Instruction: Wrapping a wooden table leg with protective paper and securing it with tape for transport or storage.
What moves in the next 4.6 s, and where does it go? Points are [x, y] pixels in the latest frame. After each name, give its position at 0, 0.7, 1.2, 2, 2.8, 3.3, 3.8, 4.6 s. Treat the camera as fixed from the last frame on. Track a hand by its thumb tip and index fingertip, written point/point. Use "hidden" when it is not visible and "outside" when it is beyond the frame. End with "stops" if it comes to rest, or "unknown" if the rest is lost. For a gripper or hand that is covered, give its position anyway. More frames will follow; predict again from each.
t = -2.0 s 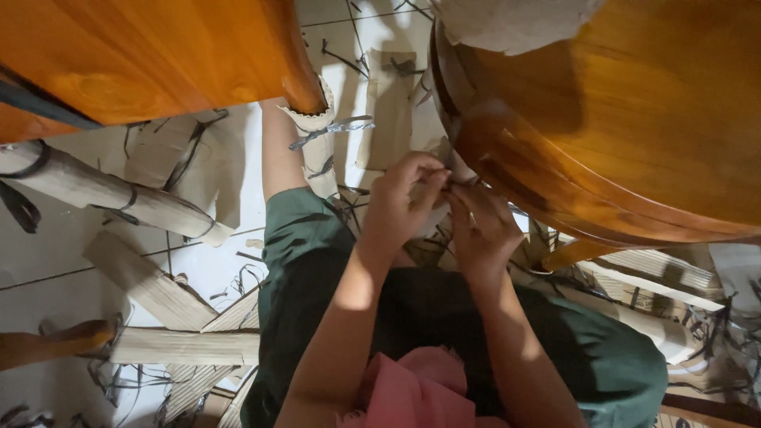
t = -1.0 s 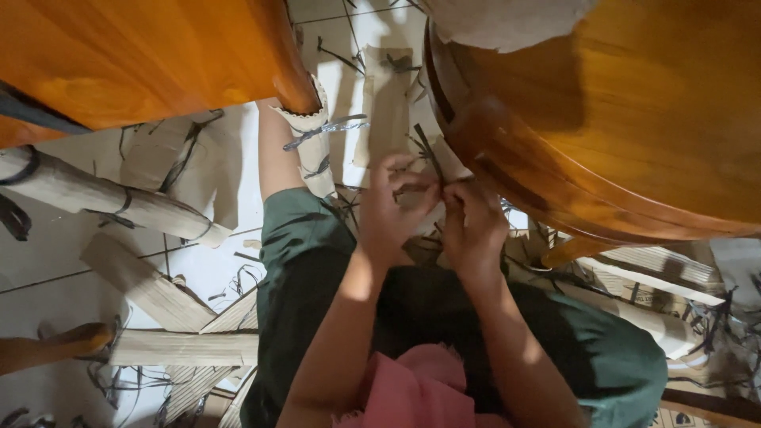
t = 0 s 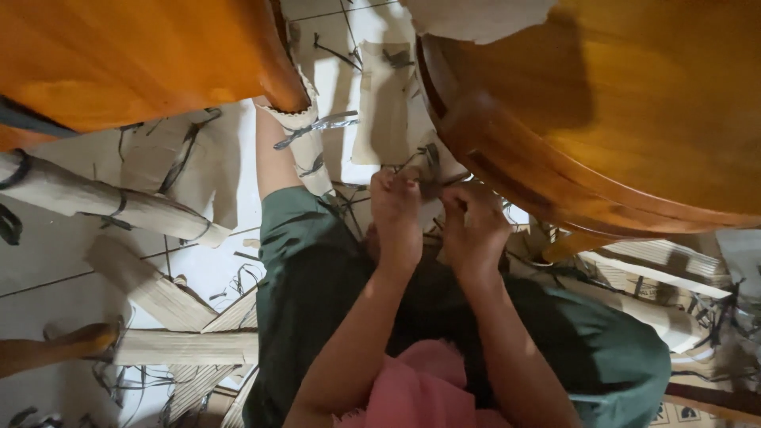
black plastic tie string: hidden hidden hidden [473, 260] [469, 242] [454, 224] [429, 192] [423, 223]
left hand: [408, 188]/[390, 192] [395, 215]/[396, 219] [421, 223]/[410, 225] [469, 250]/[465, 247] [434, 238]/[440, 238] [398, 225]/[401, 220] [408, 162]/[398, 158] [414, 235]/[407, 223]
right hand: [450, 191]/[447, 191] [494, 233]/[492, 227] [463, 246]/[466, 249] [489, 250]/[487, 262] [514, 245]/[511, 238] [527, 231]/[523, 222] [458, 190]/[455, 187] [438, 231]/[436, 225]

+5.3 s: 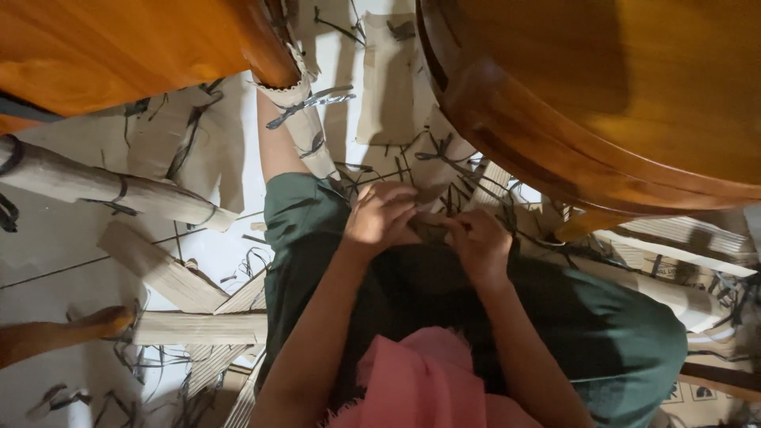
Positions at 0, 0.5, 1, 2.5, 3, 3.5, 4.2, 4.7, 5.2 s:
black plastic tie string: [429, 219] [430, 204] [423, 210] [456, 245] [460, 241] [464, 236] [499, 222] [455, 208] [464, 218]
left hand: [421, 208]/[415, 203] [422, 208]/[424, 203] [428, 208]/[428, 205] [439, 234]/[432, 233] [433, 270]/[425, 269] [440, 243]/[437, 237] [493, 243]/[491, 227] [454, 197]/[467, 195] [468, 204]/[470, 203]
right hand: [446, 216]/[450, 221] [436, 216]/[432, 212] [430, 209]/[426, 208] [481, 252]/[477, 249] [446, 241]/[452, 237] [495, 227]/[489, 223] [529, 214]/[518, 201] [496, 227]/[484, 218] [458, 250]/[460, 247]

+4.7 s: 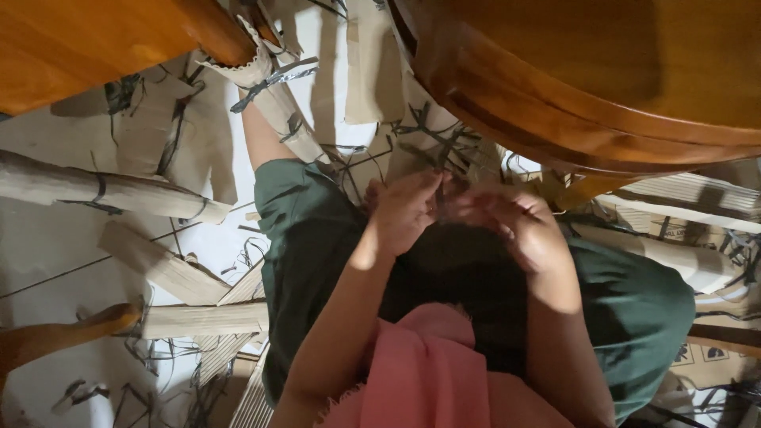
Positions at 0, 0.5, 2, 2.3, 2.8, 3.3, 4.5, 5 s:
black plastic tie string: [442, 184] [453, 194] [473, 204] [469, 218] [475, 207] [474, 210] [456, 231] [444, 248]
left hand: [439, 173]/[454, 170] [454, 179]/[459, 178] [485, 214]/[491, 193] [482, 203]/[477, 216] [484, 211]/[485, 221] [481, 216]/[477, 230] [452, 215]/[458, 230] [446, 261]/[458, 235]
right hand: [486, 201]/[473, 192] [448, 227]/[450, 224] [467, 213]/[465, 206] [482, 207]/[479, 201] [482, 202]/[480, 202] [477, 211]/[470, 190] [450, 227]/[449, 230] [451, 261]/[440, 275]

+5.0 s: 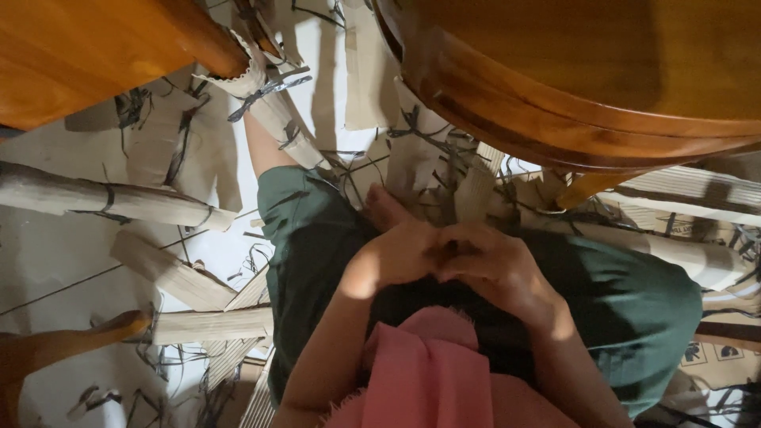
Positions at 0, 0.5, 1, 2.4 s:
black plastic tie string: [441, 248] [432, 252] [465, 218] [458, 213]
left hand: [445, 261]/[457, 236] [441, 262]/[417, 254] [471, 221]/[456, 215] [461, 207]/[459, 195]
right hand: [446, 260]/[435, 274] [447, 256]/[434, 255] [490, 212]/[478, 219] [449, 221]/[461, 204]

